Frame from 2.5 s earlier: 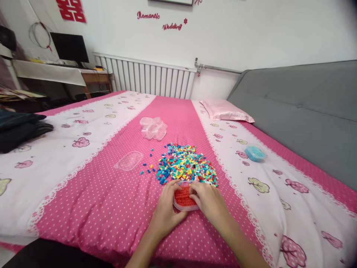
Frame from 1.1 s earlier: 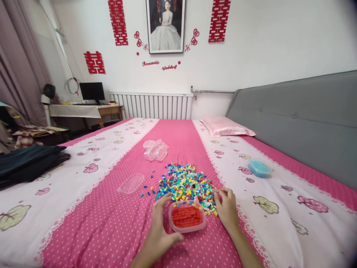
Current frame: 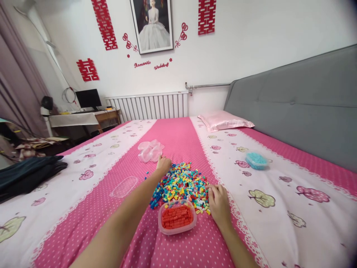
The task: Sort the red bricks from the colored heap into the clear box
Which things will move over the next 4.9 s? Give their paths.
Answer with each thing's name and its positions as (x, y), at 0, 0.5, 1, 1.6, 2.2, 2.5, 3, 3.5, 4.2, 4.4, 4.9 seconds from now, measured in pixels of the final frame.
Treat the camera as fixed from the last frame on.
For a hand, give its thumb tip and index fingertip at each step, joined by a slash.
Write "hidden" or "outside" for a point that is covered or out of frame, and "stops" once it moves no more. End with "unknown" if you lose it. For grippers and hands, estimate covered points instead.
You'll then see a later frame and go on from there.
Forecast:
small red brick: hidden (167, 164) (178, 197) hidden hidden hidden hidden hidden hidden hidden hidden
left hand: (174, 164)/(173, 159) (170, 166)/(169, 162) (177, 200)/(179, 201) (183, 232)/(178, 203) (183, 241)/(179, 216) (182, 238)/(181, 216) (180, 233)/(181, 216) (178, 231)/(176, 219) (178, 224)/(177, 198) (178, 229)/(177, 198) (174, 164)/(176, 164)
right hand: (209, 187)/(204, 188) (210, 188)/(205, 189) (182, 199)/(179, 197) (186, 213)/(179, 217) (187, 211)/(182, 213) (188, 213)/(181, 214) (189, 214)/(180, 212) (189, 214)/(180, 212) (194, 172)/(194, 171) (193, 161)/(195, 162) (193, 164)/(191, 165)

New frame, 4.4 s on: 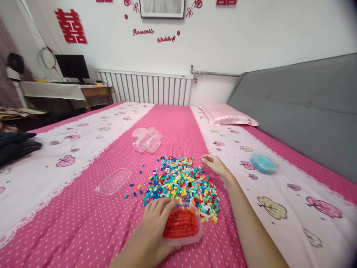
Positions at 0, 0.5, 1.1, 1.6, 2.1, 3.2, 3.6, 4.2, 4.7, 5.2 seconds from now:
small red brick: hidden hidden hidden (189, 168) (182, 180) hidden hidden hidden hidden hidden
left hand: (181, 241)/(182, 204) (178, 160)/(180, 159) (190, 163)/(191, 166) (189, 168)/(189, 168) (182, 180)/(184, 178) (174, 174)/(178, 169) stops
right hand: (200, 158)/(200, 159) (198, 161)/(195, 161) (199, 161)/(195, 161) (187, 170)/(186, 166) (181, 182)/(182, 180) (180, 227)/(175, 236) (180, 227)/(175, 235) (179, 226)/(174, 235) (180, 225)/(174, 234) (178, 228)/(172, 236)

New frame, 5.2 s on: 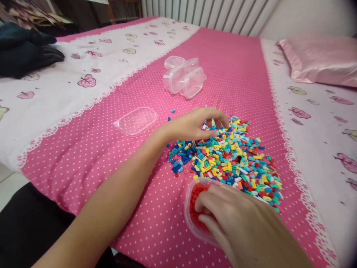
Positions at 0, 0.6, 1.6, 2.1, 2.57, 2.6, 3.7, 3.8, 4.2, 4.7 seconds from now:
small red brick: hidden hidden hidden hidden hidden hidden (249, 135) (249, 137) (247, 154) (218, 218)
left hand: (218, 134)/(229, 131) (216, 134)/(228, 132) (215, 133)/(227, 131) (196, 108)/(201, 105) (208, 108)/(213, 108) (208, 109)/(212, 109) (253, 134)/(246, 135) (258, 138)/(247, 137) (255, 151)/(240, 138) (241, 130)/(233, 125)
right hand: (210, 209)/(199, 216) (209, 207)/(203, 217) (233, 194)/(230, 203) (286, 140)/(283, 143) (266, 142)/(262, 142) (266, 142)/(261, 142) (245, 144)/(248, 138) (248, 142)/(250, 137) (253, 161)/(251, 155) (236, 215)/(228, 224)

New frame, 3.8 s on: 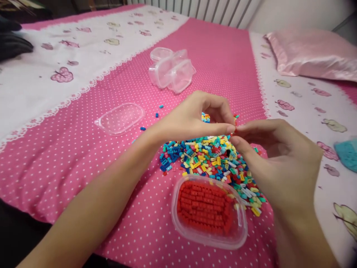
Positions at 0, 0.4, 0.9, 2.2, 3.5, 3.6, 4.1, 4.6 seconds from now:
small red brick: (235, 132) (233, 149) (205, 217) hidden hidden hidden hidden hidden
left hand: (243, 133)/(232, 132) (240, 146)/(226, 133) (227, 125)/(219, 120) (222, 124)/(217, 121) (215, 124)/(217, 122) stops
right hand: (234, 137)/(236, 132) (239, 157)/(236, 150) (223, 212)/(215, 222) (223, 212)/(210, 218) (218, 210)/(208, 218) (217, 210)/(208, 218) (215, 208)/(210, 221) (215, 210)/(212, 223)

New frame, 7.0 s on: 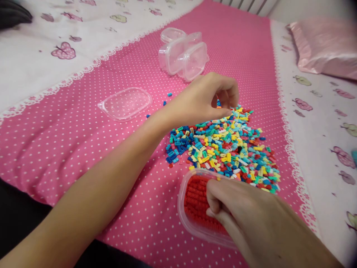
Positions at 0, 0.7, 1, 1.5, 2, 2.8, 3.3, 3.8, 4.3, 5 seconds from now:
left hand: (228, 113)/(233, 113) (202, 96)/(209, 100) (202, 95)/(208, 90) (209, 97)/(212, 99) (208, 101)/(210, 103) (209, 97)/(221, 91) (204, 99)/(209, 102) (216, 104)/(216, 105) (217, 104)/(222, 103) (247, 155)/(243, 153)
right hand: (231, 208)/(223, 217) (240, 187)/(239, 193) (253, 138)/(251, 137) (278, 125)/(267, 125) (279, 120)/(263, 119) (241, 104)/(238, 103) (258, 121)/(255, 125) (269, 119)/(259, 118) (260, 132)/(252, 129) (245, 153)/(241, 154)

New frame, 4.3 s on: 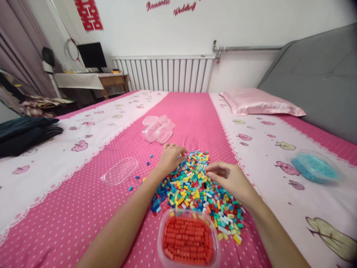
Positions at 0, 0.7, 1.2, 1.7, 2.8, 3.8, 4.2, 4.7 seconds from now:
small red brick: hidden (200, 190) (201, 187) (203, 196) (197, 253) hidden hidden hidden
left hand: (186, 158)/(189, 156) (200, 193)/(198, 192) (204, 190)/(195, 188) (200, 196)/(194, 186) (198, 195)/(194, 185) stops
right hand: (207, 174)/(205, 172) (199, 192)/(200, 193) (200, 189)/(199, 190) (207, 200)/(205, 204) (211, 244)/(203, 258) (210, 244)/(203, 254) (211, 244)/(203, 253) (209, 238)/(208, 254)

